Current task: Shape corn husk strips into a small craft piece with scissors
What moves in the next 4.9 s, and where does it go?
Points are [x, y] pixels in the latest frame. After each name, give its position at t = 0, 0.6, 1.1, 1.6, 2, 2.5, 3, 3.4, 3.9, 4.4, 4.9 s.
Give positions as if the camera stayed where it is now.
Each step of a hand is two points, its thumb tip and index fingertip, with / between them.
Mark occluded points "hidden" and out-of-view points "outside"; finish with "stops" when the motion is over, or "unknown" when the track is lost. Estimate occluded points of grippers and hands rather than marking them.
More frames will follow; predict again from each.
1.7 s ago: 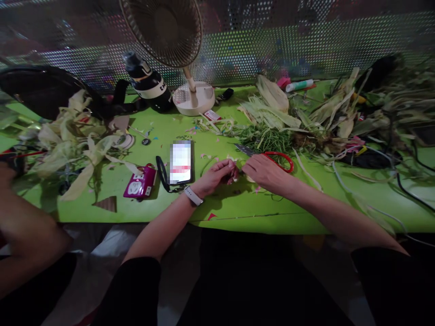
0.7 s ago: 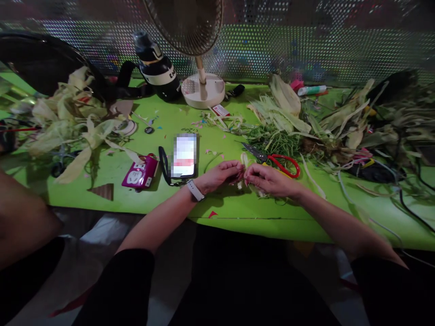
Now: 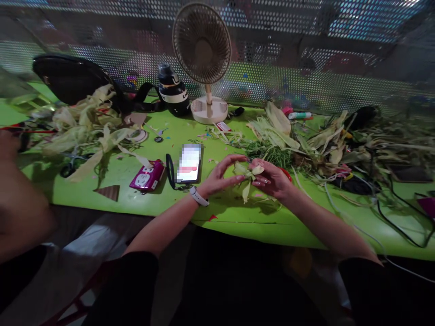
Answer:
small corn husk craft piece: [247, 177] [244, 176] [246, 179] [240, 185] [241, 184] [236, 172] [236, 166] [236, 159] [228, 162] stops
red and yellow scissors: [284, 174] [284, 174] [284, 174] [284, 174] [284, 174] [265, 176] [264, 174] [271, 170] [271, 167] [270, 171] [269, 172]
left hand: [243, 178]/[243, 160] [246, 176]/[243, 169] [247, 177]/[244, 174] [246, 176]/[243, 178] [245, 179]/[244, 176] [237, 161]/[234, 162] [238, 162]/[236, 160] [237, 164]/[234, 160] [235, 164]/[230, 159] [233, 166]/[228, 159] [232, 166]/[228, 161]
right hand: [254, 164]/[256, 168] [252, 159]/[254, 164] [245, 165]/[249, 170] [248, 180]/[244, 165] [248, 176]/[242, 174] [259, 171]/[256, 167] [274, 183]/[274, 178] [276, 178]/[278, 176] [270, 181]/[275, 167] [272, 180]/[272, 168] [271, 180]/[273, 171]

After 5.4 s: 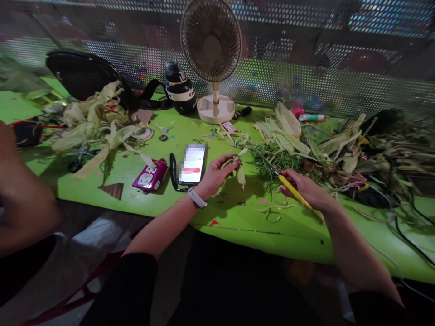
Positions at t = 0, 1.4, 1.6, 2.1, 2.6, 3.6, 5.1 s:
small corn husk craft piece: [240, 169] [244, 177] [245, 177] [247, 172] [247, 172] [244, 182] [227, 152]
red and yellow scissors: [283, 179] [274, 186] [274, 186] [281, 173] [269, 176] [273, 190] [271, 175]
left hand: [240, 164]/[237, 157] [247, 174]/[244, 170] [247, 174]/[245, 170] [245, 172]/[244, 162] [245, 169]/[240, 160] [246, 173]/[244, 176] [226, 147]/[226, 157]
right hand: [274, 187]/[280, 183] [268, 194]/[270, 191] [268, 194]/[272, 192] [272, 178]/[279, 184] [271, 176]/[273, 171] [251, 175]/[249, 176] [272, 181]/[276, 177]

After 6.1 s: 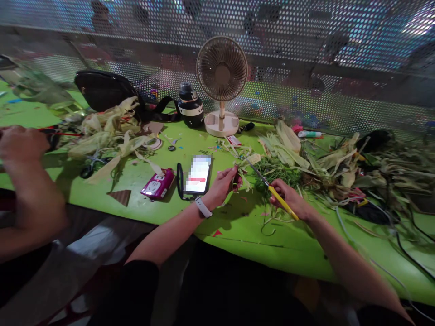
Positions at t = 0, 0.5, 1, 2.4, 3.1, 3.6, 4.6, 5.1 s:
small corn husk craft piece: [244, 168] [240, 176] [245, 170] [243, 166] [241, 165] [253, 177] [248, 177] [251, 182]
red and yellow scissors: [272, 189] [274, 188] [282, 183] [270, 193] [268, 192] [265, 204] stops
left hand: [240, 168]/[241, 176] [244, 173]/[243, 175] [237, 169]/[229, 165] [237, 167]/[230, 169] [238, 169]/[232, 163] [247, 181]/[249, 172] [250, 181]/[247, 174] [255, 192]/[255, 189]
right hand: [264, 200]/[272, 194] [265, 194]/[276, 194] [274, 192]/[278, 190] [262, 200]/[271, 199] [261, 194]/[274, 197] [265, 187]/[262, 176] [256, 182]/[256, 180] [250, 179]/[249, 181]

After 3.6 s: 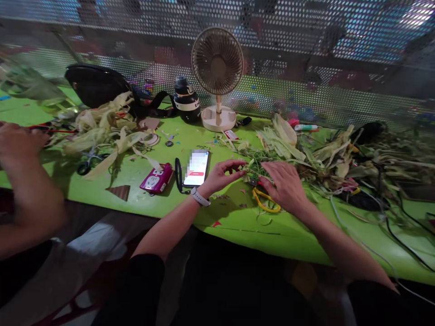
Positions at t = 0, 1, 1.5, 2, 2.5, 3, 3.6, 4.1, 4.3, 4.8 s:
small corn husk craft piece: [250, 169] [245, 169] [249, 174] [247, 175] [244, 173] [245, 173] [246, 178] [247, 179] [248, 179] [246, 182]
left hand: [245, 174]/[246, 165] [248, 173]/[244, 167] [252, 184]/[252, 181] [252, 184]/[250, 184] [244, 170]/[239, 166] [246, 171]/[245, 169] [249, 176]/[246, 174] [249, 176]/[243, 169] [250, 180]/[244, 174] [248, 177]/[244, 175]
right hand: [262, 179]/[259, 169] [253, 174]/[254, 173] [248, 171]/[247, 174] [244, 171]/[246, 175] [254, 164]/[255, 171] [251, 170]/[252, 173] [251, 174]/[251, 177] [254, 169]/[254, 170] [250, 173]/[250, 174] [250, 173]/[250, 176]

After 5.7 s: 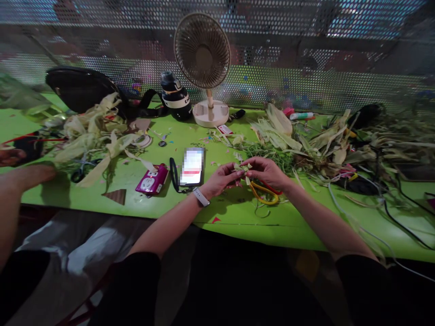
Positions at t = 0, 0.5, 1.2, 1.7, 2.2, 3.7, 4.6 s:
small corn husk craft piece: [243, 170] [243, 162] [241, 167] [244, 156] [255, 125] [244, 154] [254, 134]
left hand: [245, 174]/[241, 172] [242, 168]/[236, 161] [236, 162]/[235, 161] [236, 162]/[231, 155] [237, 165]/[235, 163] [241, 171]/[240, 170] [245, 176]/[245, 176]
right hand: [244, 175]/[241, 168] [245, 164]/[249, 166] [246, 163]/[248, 166] [252, 155]/[250, 157] [256, 125]/[258, 126] [246, 135]/[253, 139] [256, 131]/[256, 128]

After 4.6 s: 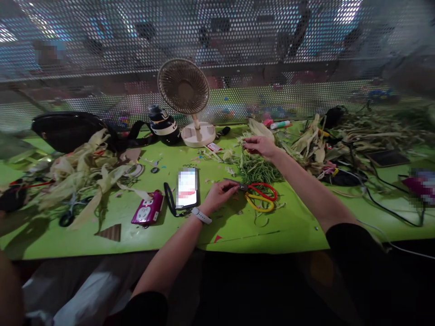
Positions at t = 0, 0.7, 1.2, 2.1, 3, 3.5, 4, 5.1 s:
long corn husk leaf: [264, 148] [264, 148] [268, 145] [269, 141] [256, 140] [267, 151] [273, 162] [272, 165]
broad corn husk leaf: [253, 144] [253, 144] [253, 144] [253, 144] [253, 144] [255, 142] [256, 140] [264, 117]
left hand: [240, 189]/[240, 188] [240, 190]/[242, 189] [238, 190]/[239, 189] [241, 187]/[240, 187] [259, 147]/[256, 149] [279, 167]/[271, 173] [264, 166]/[266, 163] [255, 142]/[259, 144]
right hand: [243, 145]/[242, 142] [257, 152]/[258, 152] [277, 151]/[277, 148] [278, 143]/[277, 143] [264, 146]/[268, 148] [277, 139]/[277, 142] [267, 145]/[266, 148] [268, 126]/[268, 126]

